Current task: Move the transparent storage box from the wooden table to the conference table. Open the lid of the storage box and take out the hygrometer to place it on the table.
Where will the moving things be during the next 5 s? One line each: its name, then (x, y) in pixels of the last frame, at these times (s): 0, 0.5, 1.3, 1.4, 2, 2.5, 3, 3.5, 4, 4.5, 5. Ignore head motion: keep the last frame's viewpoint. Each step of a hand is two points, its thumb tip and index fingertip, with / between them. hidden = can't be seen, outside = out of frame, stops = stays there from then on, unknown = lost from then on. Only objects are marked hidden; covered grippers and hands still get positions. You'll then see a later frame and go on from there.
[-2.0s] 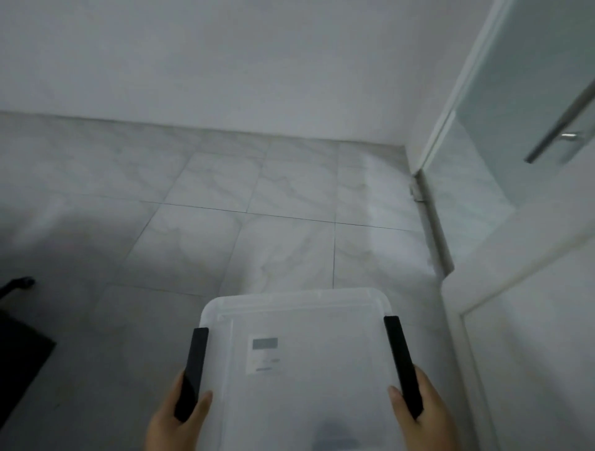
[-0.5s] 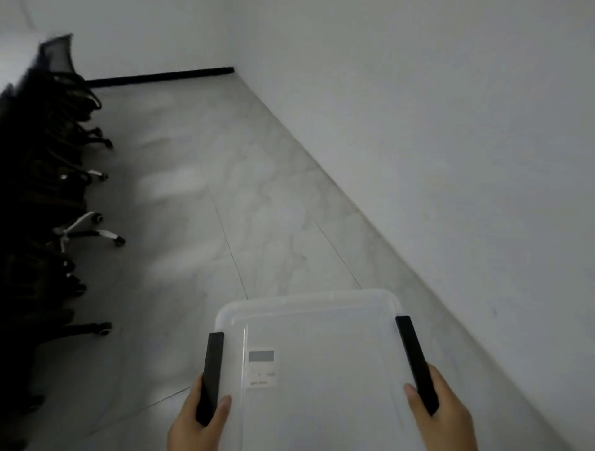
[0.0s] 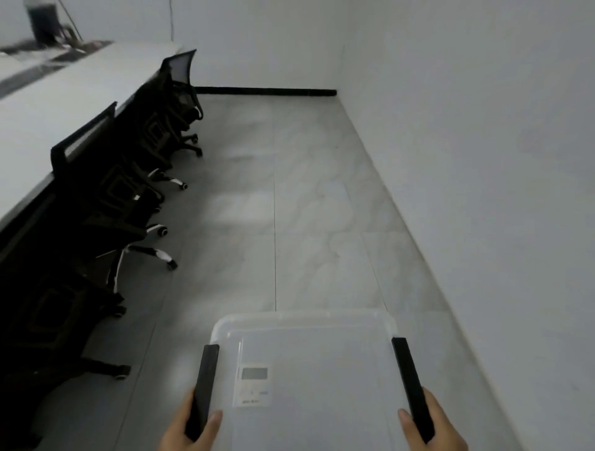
transparent storage box with black latches: (329, 392) (325, 199) (283, 102) (281, 98) (262, 69) (259, 55) (241, 45) (204, 30) (166, 29) (156, 34) (155, 33)
transparent plastic box lid: (330, 385) (324, 201) (284, 104) (282, 99) (262, 71) (259, 57) (240, 47) (203, 32) (164, 31) (154, 36) (153, 36)
small white digital hygrometer: (278, 365) (292, 206) (265, 109) (264, 106) (249, 77) (248, 62) (232, 53) (195, 37) (162, 40) (153, 46) (153, 46)

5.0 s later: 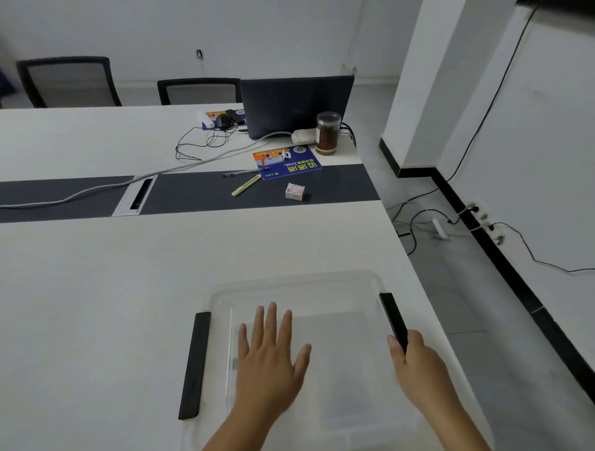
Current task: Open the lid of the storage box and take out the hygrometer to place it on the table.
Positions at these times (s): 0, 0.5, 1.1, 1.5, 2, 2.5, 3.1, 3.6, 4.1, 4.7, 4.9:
transparent plastic box lid: (307, 358) (307, 358) (307, 358) (307, 358) (303, 356) (248, 322) (83, 409) (61, 414) (69, 403) stops
small white digital hygrometer: (238, 374) (238, 374) (238, 374) (238, 374) (238, 374) (238, 374) (238, 374) (238, 374) (248, 378) (276, 315) (280, 310)
left hand: (312, 344)/(286, 299) (257, 327)/(253, 317) (202, 349)/(186, 344) (179, 359)/(191, 364) (200, 375)/(195, 403) (138, 378)/(111, 367) outside (101, 401)/(68, 390) (209, 374)/(200, 340) (262, 335)/(246, 302) (273, 326)/(266, 295)
right hand: (389, 334)/(399, 347) (323, 326)/(328, 299) (287, 339)/(287, 302) (286, 341)/(286, 304) (395, 360)/(401, 376) (336, 309)/(346, 292) (111, 363)/(132, 328) (134, 308)/(146, 291) (262, 412)/(246, 364) (287, 352)/(278, 324) (286, 344)/(282, 319)

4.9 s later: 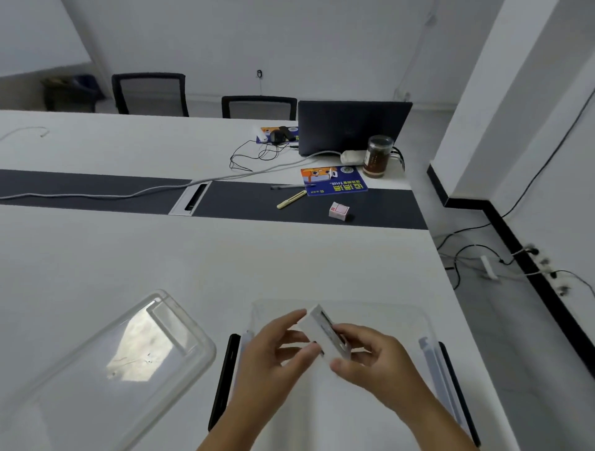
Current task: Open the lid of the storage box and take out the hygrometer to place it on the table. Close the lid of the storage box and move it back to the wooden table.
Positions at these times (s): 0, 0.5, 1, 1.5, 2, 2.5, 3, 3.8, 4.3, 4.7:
transparent plastic box lid: (107, 383) (107, 383) (107, 383) (107, 383) (107, 383) (107, 383) (107, 383) (92, 361) (294, 305) (342, 384)
small white digital hygrometer: (324, 332) (319, 339) (320, 340) (334, 325) (323, 231) (314, 231) stops
left hand: (314, 347)/(312, 314) (311, 347)/(313, 325) (299, 349)/(310, 335) (298, 331)/(298, 321) (277, 297)/(278, 298) (279, 295)/(273, 300) (190, 320)/(186, 310) outside (215, 322)/(202, 322) (249, 358)/(221, 388)
right hand: (328, 369)/(326, 341) (323, 367)/(323, 344) (332, 357)/(321, 341) (349, 324)/(336, 326) (331, 229)/(331, 219) (317, 227)/(321, 226) (234, 258)/(241, 251) (167, 291)/(181, 286) (377, 277)/(387, 271) (446, 364)/(459, 381)

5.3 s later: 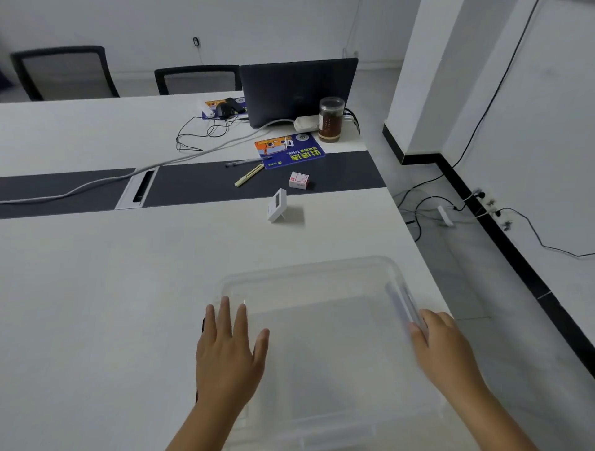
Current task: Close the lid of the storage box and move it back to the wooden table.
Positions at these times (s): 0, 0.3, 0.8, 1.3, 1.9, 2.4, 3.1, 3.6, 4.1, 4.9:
transparent storage box with black latches: (321, 358) (321, 358) (321, 358) (321, 358) (321, 358) (321, 358) (321, 358) (321, 358) (299, 322) outside
transparent plastic box lid: (321, 346) (320, 350) (317, 338) (309, 318) (309, 318) (309, 318) (309, 318) (309, 318) (303, 311) outside
left hand: (267, 323)/(239, 296) (263, 352)/(232, 310) (264, 321)/(238, 293) (309, 321)/(288, 284) (302, 300)/(283, 268) (298, 295)/(277, 266) (234, 339)/(217, 346) (237, 336)/(215, 345) (234, 349)/(212, 324) outside
right hand: (414, 324)/(419, 326) (415, 327)/(421, 325) (405, 310)/(412, 310) (396, 320)/(412, 318) (380, 300)/(408, 298) (381, 302)/(403, 287) (304, 318)/(308, 278) (302, 320)/(307, 278) (385, 321)/(405, 286) (366, 425)/(343, 371)

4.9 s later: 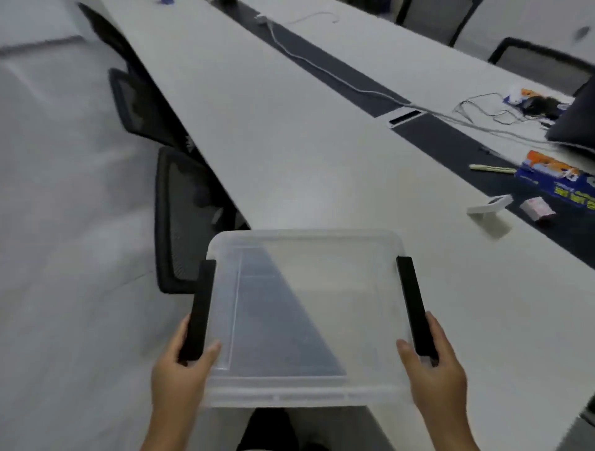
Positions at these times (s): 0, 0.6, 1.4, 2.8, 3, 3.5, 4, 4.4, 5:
transparent storage box with black latches: (307, 321) outside outside outside outside outside outside outside outside
transparent plastic box lid: (307, 312) outside outside outside outside outside outside outside outside
left hand: (217, 341)/(193, 312) outside outside outside outside outside outside outside outside
right hand: (394, 342)/(416, 308) outside/(44, 424) outside outside outside outside outside outside outside

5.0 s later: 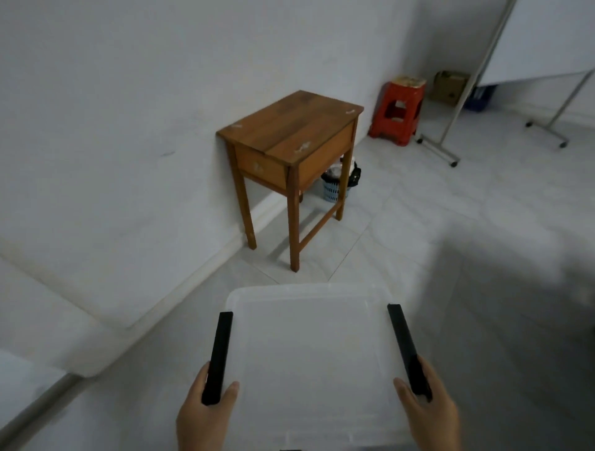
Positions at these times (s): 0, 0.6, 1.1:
transparent storage box with black latches: (314, 365) (378, 174) (386, 101)
transparent plastic box lid: (314, 359) (378, 172) (386, 99)
left hand: (239, 386)/(214, 365) (335, 177)/(322, 172) (354, 104)/(346, 100)
right hand: (390, 384)/(408, 354) (422, 183)/(434, 174) (420, 105)/(431, 99)

